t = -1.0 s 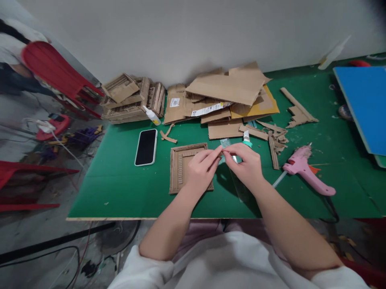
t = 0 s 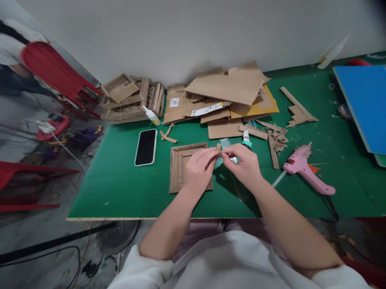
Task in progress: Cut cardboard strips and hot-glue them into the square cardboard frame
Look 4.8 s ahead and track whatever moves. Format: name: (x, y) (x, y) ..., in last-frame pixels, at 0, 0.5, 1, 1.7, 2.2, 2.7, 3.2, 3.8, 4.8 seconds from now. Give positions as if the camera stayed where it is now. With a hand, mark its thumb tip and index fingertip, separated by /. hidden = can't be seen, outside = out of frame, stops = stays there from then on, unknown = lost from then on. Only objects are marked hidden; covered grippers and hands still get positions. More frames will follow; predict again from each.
small corrugated cardboard strip: (219, 149) (217, 148) (217, 147) (214, 148) (214, 148) (215, 149) (214, 150) (211, 151) (218, 158)
left hand: (216, 158)/(220, 153) (215, 152)/(215, 152) (217, 155)/(212, 152) (216, 155)/(210, 146) (217, 156)/(209, 144) (218, 157)/(211, 146) (221, 159)/(213, 150) (217, 156)/(211, 149) (219, 159)/(219, 154)
right hand: (224, 155)/(221, 156) (225, 156)/(221, 153) (224, 158)/(219, 156) (222, 158)/(218, 156) (223, 156)/(219, 154) (224, 156)/(221, 156) (224, 154)/(220, 153) (224, 151)/(220, 145) (225, 153)/(222, 155)

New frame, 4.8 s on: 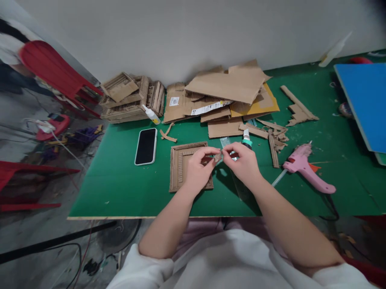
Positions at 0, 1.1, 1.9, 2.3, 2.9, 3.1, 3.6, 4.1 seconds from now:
small corrugated cardboard strip: (218, 157) (215, 155) (169, 171) (182, 181) (179, 179) (188, 179) hidden hidden
square cardboard frame: (191, 167) (191, 167) (191, 167) (196, 170) (202, 171) (202, 171) (200, 172) (200, 173)
left hand: (219, 158)/(219, 153) (219, 157)/(216, 152) (171, 174)/(164, 172) (185, 184)/(181, 181) (179, 182)/(179, 176) (191, 181)/(192, 174) (197, 185)/(200, 180) (193, 181)/(196, 177)
right hand: (225, 152)/(222, 154) (225, 152)/(223, 154) (222, 159)/(220, 159) (221, 159)/(217, 158) (200, 159)/(199, 153) (200, 158)/(199, 155) (210, 165)/(208, 161) (227, 170)/(222, 166)

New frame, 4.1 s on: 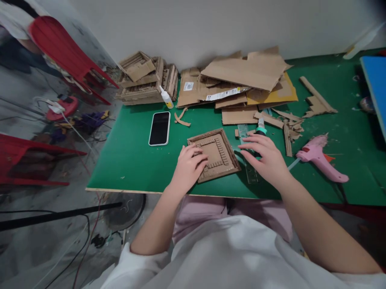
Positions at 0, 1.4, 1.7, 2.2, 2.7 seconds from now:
left hand: (207, 161)/(210, 158) (201, 154)/(202, 151) (202, 155)/(203, 152) (202, 157)/(202, 155) (196, 155)/(195, 149)
right hand: (243, 151)/(238, 148) (213, 166)/(214, 168) (238, 144)/(239, 145) (215, 166)/(216, 166) (242, 135)/(240, 135)

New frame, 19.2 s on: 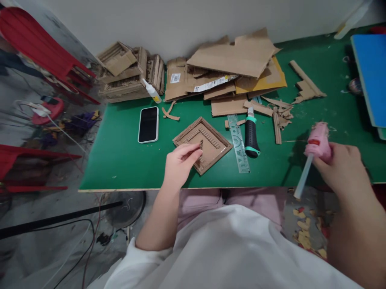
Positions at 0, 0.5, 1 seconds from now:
left hand: (203, 152)/(202, 146) (210, 153)/(209, 151) (212, 155)/(210, 153)

